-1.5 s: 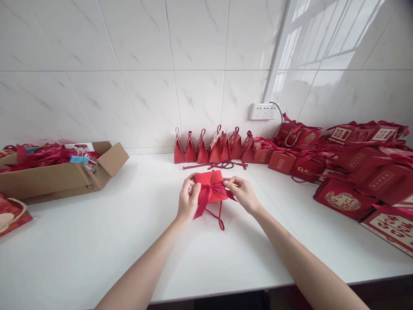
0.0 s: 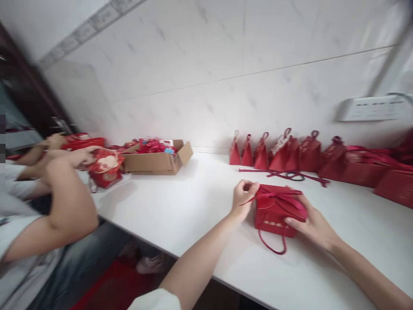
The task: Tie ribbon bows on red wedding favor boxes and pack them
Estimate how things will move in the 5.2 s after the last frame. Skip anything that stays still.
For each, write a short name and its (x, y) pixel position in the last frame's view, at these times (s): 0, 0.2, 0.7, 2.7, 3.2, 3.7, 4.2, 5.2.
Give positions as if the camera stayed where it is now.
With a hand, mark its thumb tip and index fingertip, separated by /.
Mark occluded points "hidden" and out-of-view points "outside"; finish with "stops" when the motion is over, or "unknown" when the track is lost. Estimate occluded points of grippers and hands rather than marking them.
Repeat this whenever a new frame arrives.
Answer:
red hexagonal favor box with ribbon bow: (279, 209) (284, 203) (283, 195) (190, 175) stops
red triangular floral favor box with red strap: hidden hidden hidden outside (271, 191) (259, 195) (259, 198) (277, 201)
left hand: (257, 182)/(253, 187) (261, 189)/(261, 184) (272, 198)/(262, 177) (210, 201)/(198, 183) (255, 168)/(256, 168) (257, 172)/(255, 173) (261, 177)/(256, 177) (276, 200)/(282, 184)
right hand: (280, 213)/(279, 192) (297, 199)/(289, 187) (302, 189)/(269, 194) unknown

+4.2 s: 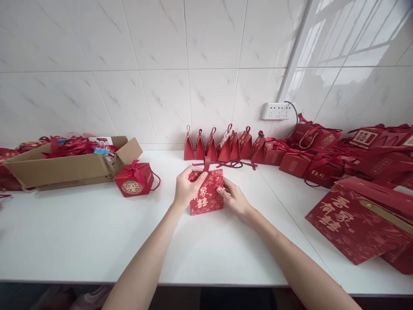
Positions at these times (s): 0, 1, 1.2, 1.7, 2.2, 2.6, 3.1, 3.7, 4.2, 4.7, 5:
red triangular floral favor box with red strap: (206, 191) (220, 191) (217, 191) (220, 200) (228, 184) (231, 182) (231, 184) (229, 183) (234, 186) (209, 167) (165, 169)
left hand: (206, 171)/(203, 172) (218, 191)/(223, 175) (204, 173)/(202, 168) (211, 175)/(208, 176) (216, 177)/(219, 171) (221, 183)/(215, 163) (228, 190)/(218, 172) (225, 187)/(214, 171) (216, 186)/(220, 191) (209, 179)/(192, 163) (171, 180)/(151, 170)
right hand: (216, 186)/(211, 176) (214, 198)/(215, 172) (228, 185)/(224, 186) (231, 188)/(225, 187) (237, 175)/(234, 176) (236, 176)/(236, 176) (233, 176)/(225, 171) (225, 176)/(217, 176) (240, 170)/(235, 174) (243, 170)/(235, 170) (231, 179)/(227, 182)

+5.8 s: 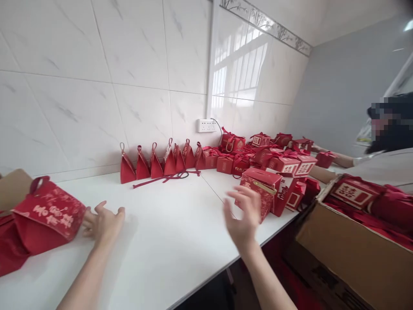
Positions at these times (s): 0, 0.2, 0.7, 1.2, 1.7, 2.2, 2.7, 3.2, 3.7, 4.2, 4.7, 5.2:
red triangular floral favor box with gold strap: (257, 195) (257, 196) (199, 204) (161, 216) (170, 220) (161, 224) (162, 223) (160, 226) (165, 221) (168, 209) stops
left hand: (125, 204)/(110, 198) (136, 203)/(130, 198) (151, 206)/(155, 195) (149, 201)/(144, 206) (167, 206)/(162, 203) (155, 198)/(155, 204) (158, 201)/(157, 206) (158, 203)/(156, 208) (156, 203)/(154, 205) (151, 195)/(162, 196) (152, 198)/(155, 200) (152, 209)/(164, 200)
right hand: (210, 197)/(209, 193) (268, 195)/(279, 190) (209, 195)/(210, 195) (172, 194)/(171, 197) (167, 195)/(174, 197) (163, 205)/(166, 203) (177, 188)/(168, 196) (181, 182)/(183, 179) (184, 183)/(174, 189) (171, 196)/(168, 199) (173, 194)/(169, 196) (174, 191)/(171, 193)

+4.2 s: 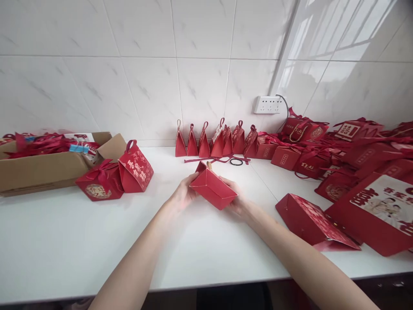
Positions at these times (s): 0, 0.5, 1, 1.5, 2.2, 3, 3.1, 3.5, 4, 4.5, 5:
red triangular floral favor box with gold strap: (212, 187) (211, 183) (215, 186) (212, 181) (154, 167) stops
red triangular floral favor box with red strap: (312, 223) (312, 223) (312, 223) (312, 223) (312, 223) (306, 224) (301, 224) (215, 185) (212, 186) (217, 192) (225, 199)
left hand: (199, 169)/(208, 173) (200, 172)/(202, 175) (202, 183)/(212, 177) (199, 175)/(208, 180) (157, 179)/(142, 175) (190, 178)/(193, 169) (196, 180)/(199, 177) (193, 164)/(210, 172) (208, 179)/(205, 174) (214, 186)/(214, 178) (225, 193)/(222, 189)
right hand: (217, 175)/(213, 178) (219, 173)/(215, 174) (221, 171)/(217, 172) (236, 160)/(225, 173) (221, 174)/(221, 183) (320, 233)/(320, 224) (322, 234)/(320, 224) (231, 179)/(224, 179) (221, 177)/(222, 168) (231, 172)/(230, 173) (234, 172)/(236, 175)

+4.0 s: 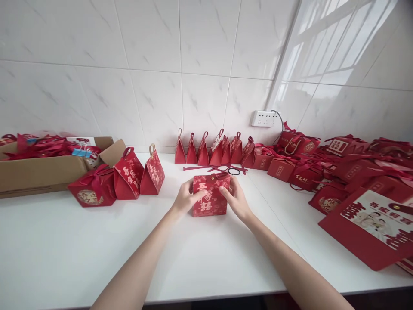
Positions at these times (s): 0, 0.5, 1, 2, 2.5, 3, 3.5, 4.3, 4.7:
red triangular floral favor box with red strap: (210, 195) (217, 201) (225, 209) (210, 186) (209, 217) (209, 216) (210, 219) stops
left hand: (208, 188)/(205, 183) (213, 195)/(213, 187) (223, 202)/(220, 198) (218, 202)/(222, 180) (212, 184)/(213, 183) (213, 183)/(215, 189) (217, 187)/(220, 195) (219, 191)/(217, 193) (218, 190)/(217, 193)
right hand: (220, 186)/(221, 177) (230, 181)/(228, 183) (232, 181)/(235, 184) (221, 189)/(217, 176) (231, 183)/(222, 193) (227, 191)/(219, 190) (224, 192)/(226, 184) (224, 193)/(225, 184) (223, 193)/(222, 184)

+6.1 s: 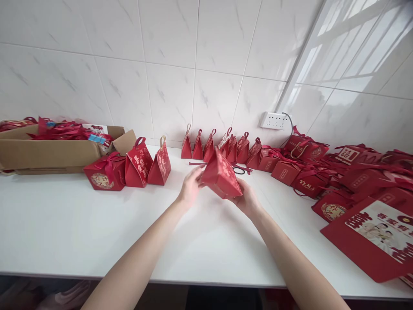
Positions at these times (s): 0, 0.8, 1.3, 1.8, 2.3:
red triangular floral favor box with red strap: (221, 176) (196, 170) (178, 162) stops
left hand: (203, 169)/(209, 167) (196, 185)/(189, 178) (202, 186)/(199, 185) (194, 176)/(187, 163) (194, 177)/(195, 174)
right hand: (233, 179)/(227, 180) (224, 193)/(222, 190) (224, 195)/(220, 194) (224, 194)/(220, 192) (357, 198)/(380, 192)

